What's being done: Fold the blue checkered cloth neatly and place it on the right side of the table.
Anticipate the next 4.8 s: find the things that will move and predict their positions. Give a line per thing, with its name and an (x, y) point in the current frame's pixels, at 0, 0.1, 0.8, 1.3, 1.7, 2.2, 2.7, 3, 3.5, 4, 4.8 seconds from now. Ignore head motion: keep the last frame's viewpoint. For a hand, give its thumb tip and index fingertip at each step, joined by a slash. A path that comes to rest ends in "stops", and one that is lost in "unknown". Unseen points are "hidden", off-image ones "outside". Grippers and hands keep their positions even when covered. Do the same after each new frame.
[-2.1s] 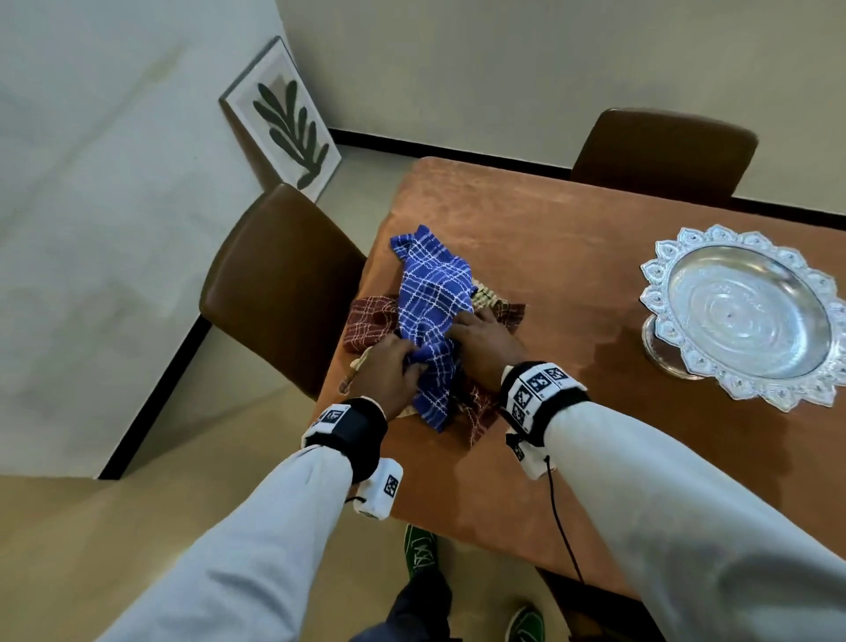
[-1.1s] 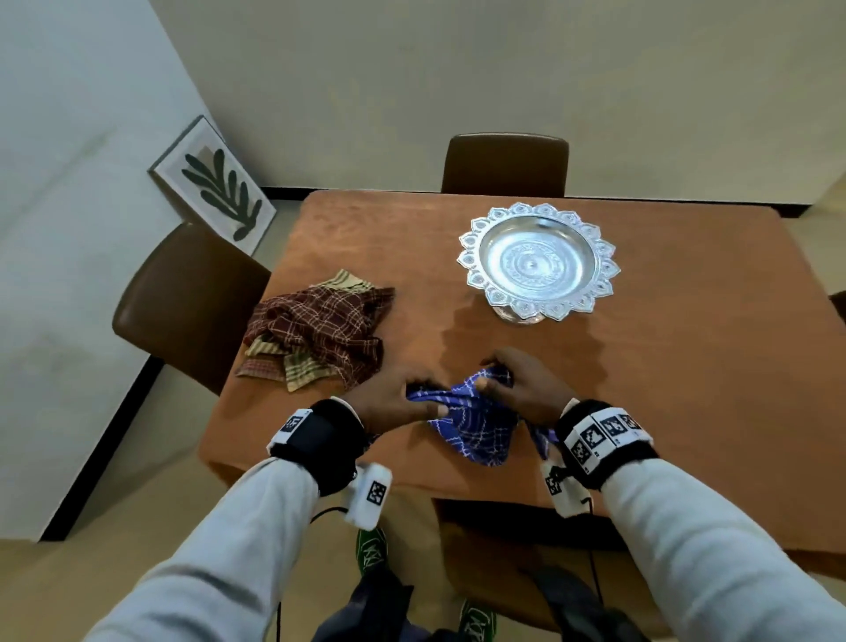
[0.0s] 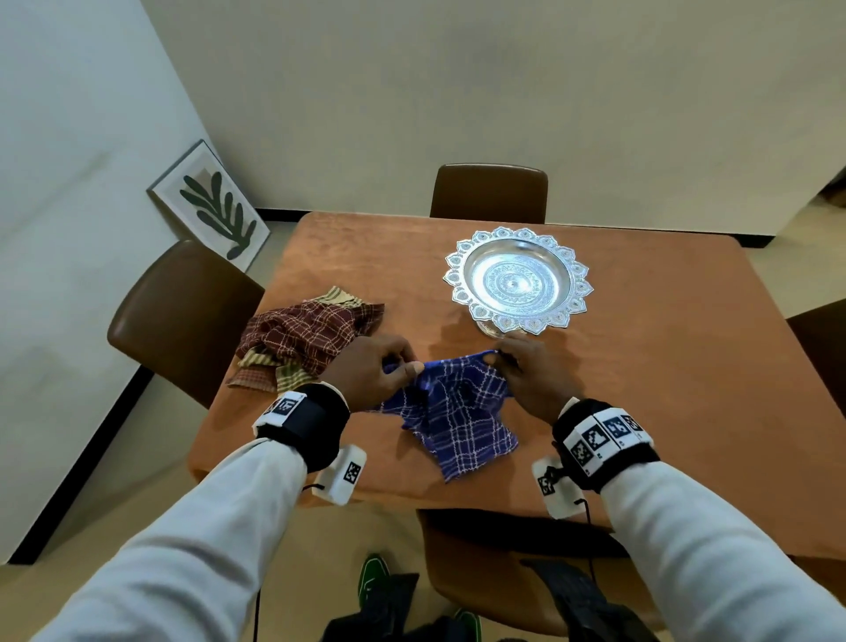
blue checkered cloth: (457, 410) (465, 417) (511, 426) (462, 427) (447, 361) (468, 446) (475, 448) (471, 418) (466, 419) (467, 418) (472, 417)
left hand: (422, 367)/(411, 367) (438, 385)/(428, 366) (421, 373)/(408, 356) (380, 386)/(390, 382) (293, 282)/(308, 273) (325, 508)/(333, 497) (342, 444)/(343, 453) (367, 368)/(365, 375) (380, 366)/(369, 369) (441, 407)/(429, 374) (381, 466)/(372, 440)
right hand: (488, 358)/(495, 367) (482, 356)/(493, 365) (530, 357)/(531, 357) (520, 365)/(526, 365) (610, 287)/(599, 284) (631, 504)/(617, 507) (608, 451)/(607, 451) (580, 381)/(580, 382) (568, 378)/(565, 376) (477, 410)/(489, 378) (543, 460)/(548, 429)

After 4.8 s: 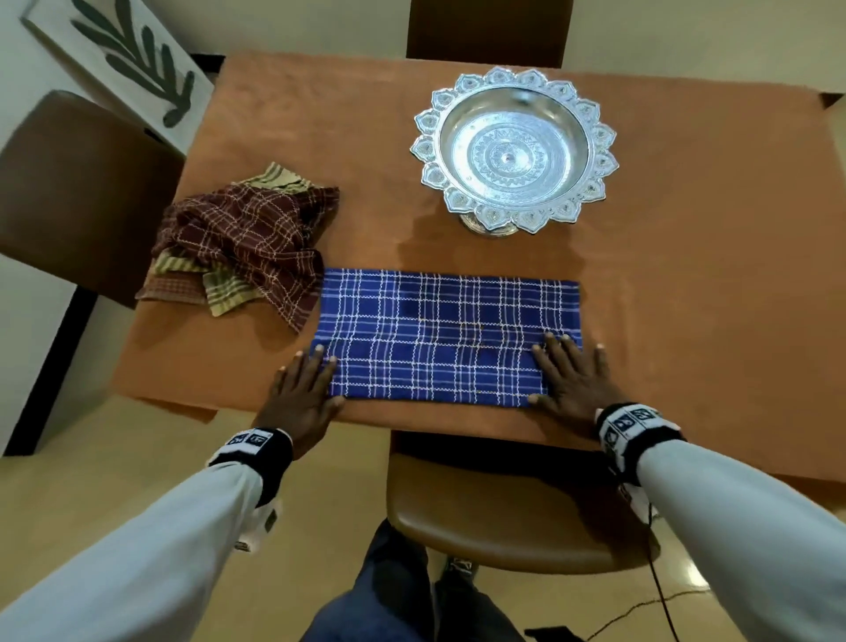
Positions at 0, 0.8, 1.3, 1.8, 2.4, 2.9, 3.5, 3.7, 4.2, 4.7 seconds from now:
blue checkered cloth: (448, 336) (454, 289) (416, 302) (420, 311) (418, 367) (421, 359) stops
left hand: (339, 394)/(330, 362) (329, 190)/(325, 174) (378, 359)/(360, 372) (392, 417)/(384, 426) (365, 469)/(358, 468) (354, 323)/(347, 332) (355, 297)/(344, 298) (414, 339)/(413, 307) (395, 393)/(389, 350) (367, 438)/(379, 416)
right hand: (528, 389)/(538, 348) (528, 325)/(536, 327) (487, 373)/(494, 377) (508, 394)/(508, 387) (508, 452)/(516, 459) (471, 306)/(480, 320) (471, 292)/(479, 288) (416, 333)/(419, 295) (425, 389)/(438, 356) (436, 435)/(423, 381)

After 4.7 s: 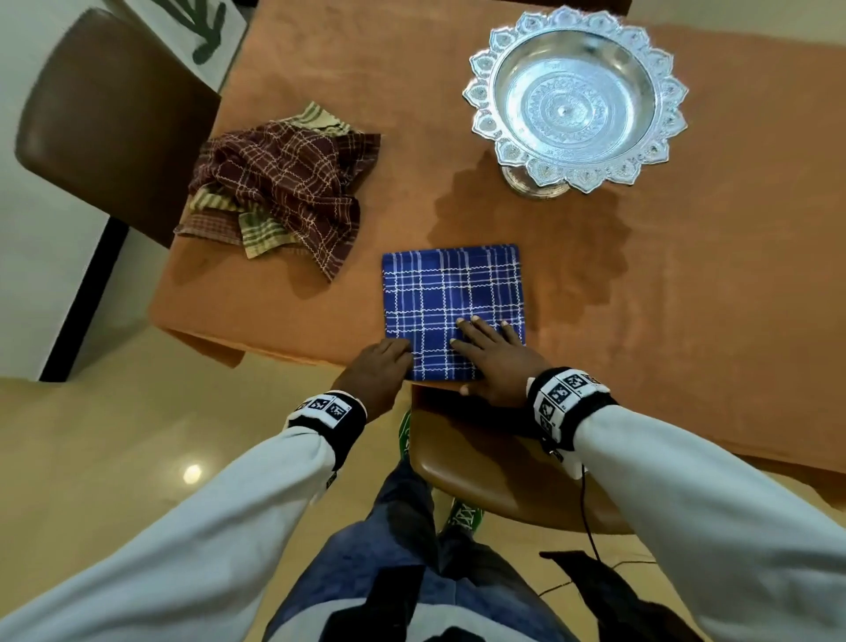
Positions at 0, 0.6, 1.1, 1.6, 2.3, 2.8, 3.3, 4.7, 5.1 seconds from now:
blue checkered cloth: (452, 310) (441, 309) (441, 294) (438, 291) (430, 295) (442, 278) (435, 292) (425, 271) (422, 267)
left hand: (393, 388)/(406, 368) (380, 352)/(386, 340) (385, 281)/(375, 284) (383, 277)/(362, 277) (385, 295)/(371, 272) (398, 254)/(387, 255) (418, 355)/(433, 321) (405, 267)/(393, 274) (401, 255)/(388, 272)
right hand: (462, 391)/(452, 338) (505, 343)/(500, 332) (499, 277)/(505, 274) (495, 275)/(516, 262) (481, 293)/(479, 258) (492, 301)/(499, 290) (488, 325)/(456, 302) (447, 259)/(453, 263) (452, 262)/(467, 255)

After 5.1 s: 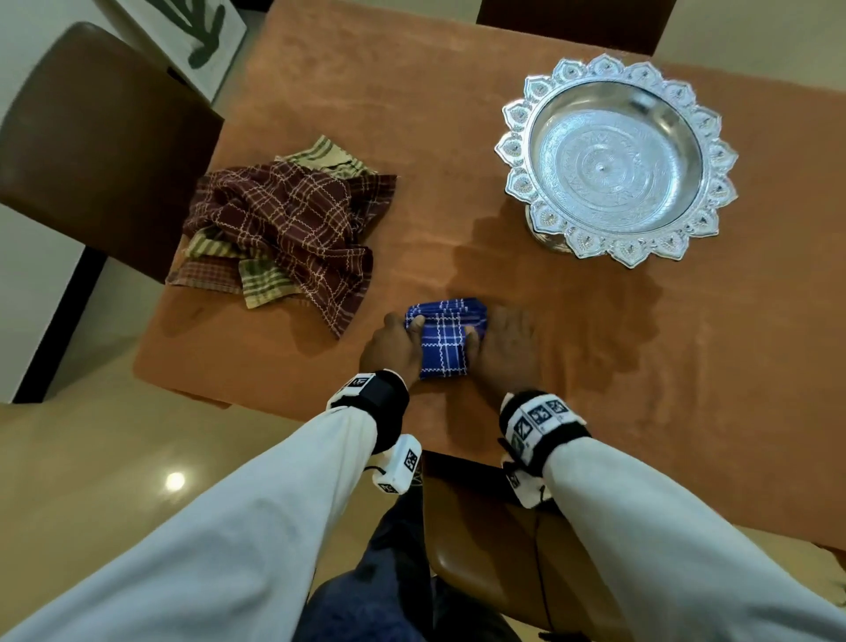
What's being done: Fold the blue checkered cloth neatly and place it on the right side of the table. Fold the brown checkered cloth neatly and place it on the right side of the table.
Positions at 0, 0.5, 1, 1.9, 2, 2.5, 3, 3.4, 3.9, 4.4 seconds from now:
blue checkered cloth: (444, 338) (441, 326) (466, 353) outside outside outside outside stops
brown checkered cloth: (293, 225) (293, 225) (293, 225) (293, 225) (293, 225) (293, 225) (293, 225) (293, 225) (295, 223) (273, 204)
left hand: (418, 315)/(402, 329) (418, 329)/(405, 309) (464, 345)/(458, 343) outside outside outside (719, 406)/(703, 408) (393, 386)/(391, 394) (323, 293)/(303, 287) (264, 239)/(272, 218)
right hand: (475, 327)/(490, 317) (419, 355)/(427, 311) (493, 358)/(495, 368) outside outside outside (812, 434)/(798, 410) (514, 385)/(507, 375) (393, 373)/(386, 348) (329, 286)/(326, 252)

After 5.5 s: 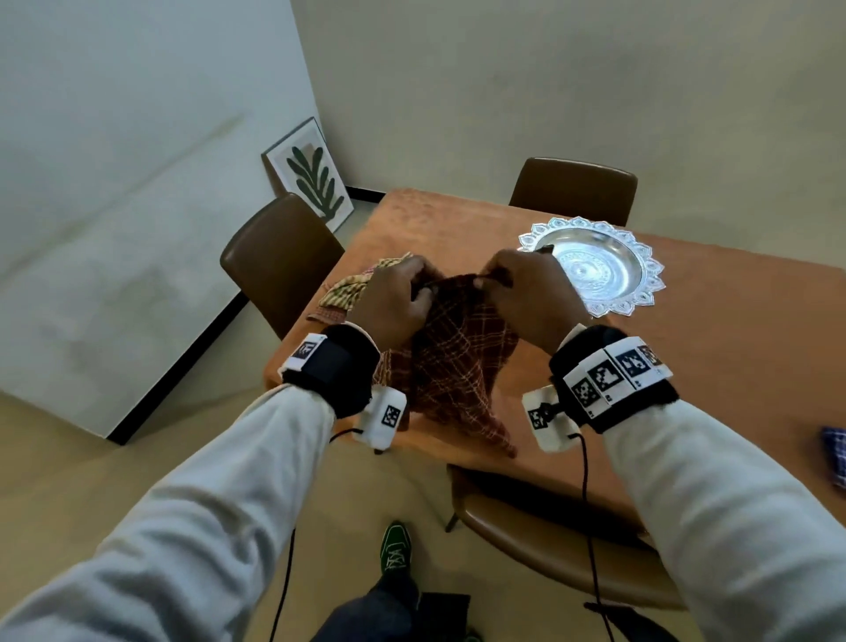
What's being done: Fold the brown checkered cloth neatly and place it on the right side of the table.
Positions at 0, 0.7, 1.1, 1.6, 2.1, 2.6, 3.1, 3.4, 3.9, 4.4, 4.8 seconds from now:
brown checkered cloth: (456, 351) (474, 252) (471, 304) (484, 410) (478, 409) (476, 415) (482, 403) (488, 398) stops
left hand: (430, 289)/(439, 281) (368, 168)/(371, 159) (359, 322)/(368, 310) (370, 445)/(382, 450) (385, 357)/(384, 360) (397, 366)/(398, 357) (400, 350)/(394, 348) (416, 336)/(408, 334) (473, 427)/(473, 395) (434, 431)/(425, 393) (432, 461)/(440, 413)
right hand: (479, 280)/(481, 277) (596, 172)/(593, 175) (608, 349)/(591, 342) (641, 481)/(620, 488) (584, 384)/(581, 387) (559, 376)/(558, 367) (564, 366)/(572, 369) (581, 356)/(582, 349) (495, 427)/(494, 395) (523, 446)/(542, 405) (497, 453)/(503, 419)

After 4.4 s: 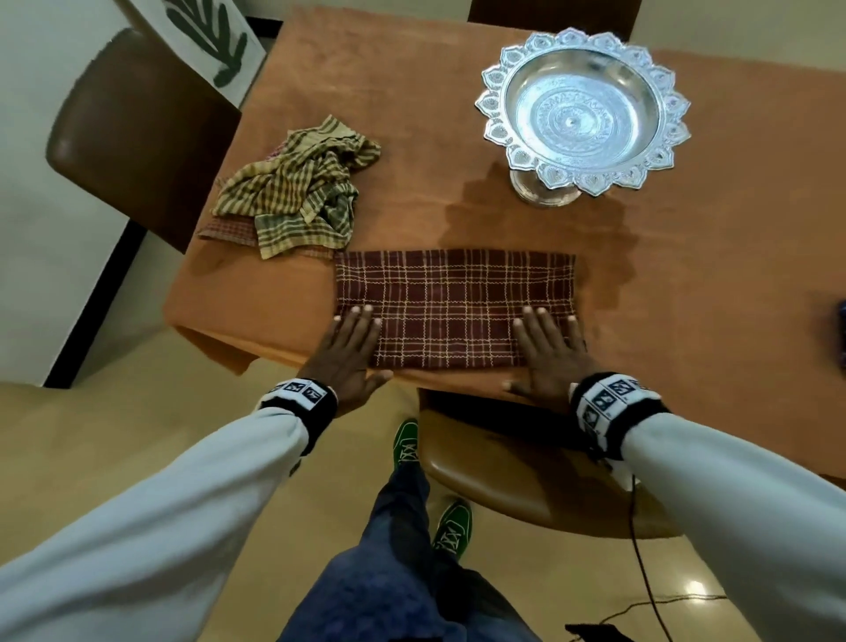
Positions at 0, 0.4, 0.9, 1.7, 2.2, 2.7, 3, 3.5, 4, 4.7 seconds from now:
brown checkered cloth: (456, 308) (455, 307) (453, 308) (456, 307) (452, 229) (450, 239) (452, 245) (447, 290) (448, 331) (448, 277)
left hand: (389, 369)/(374, 321) (393, 397)/(396, 341) (356, 321)/(334, 314) (364, 268)/(354, 265) (399, 117)/(382, 91) (466, 339)/(452, 338) (427, 331)/(419, 337) (390, 398)/(408, 373) (397, 404)/(401, 393) (402, 227)/(396, 237)
right hand: (499, 376)/(520, 319) (467, 391)/(474, 339) (554, 307)/(571, 287) (542, 282)/(552, 270) (521, 295)/(530, 301) (527, 300)/(534, 301) (526, 323)/(540, 320) (527, 397)/(503, 377) (523, 422)/(516, 416) (497, 231)/(498, 233)

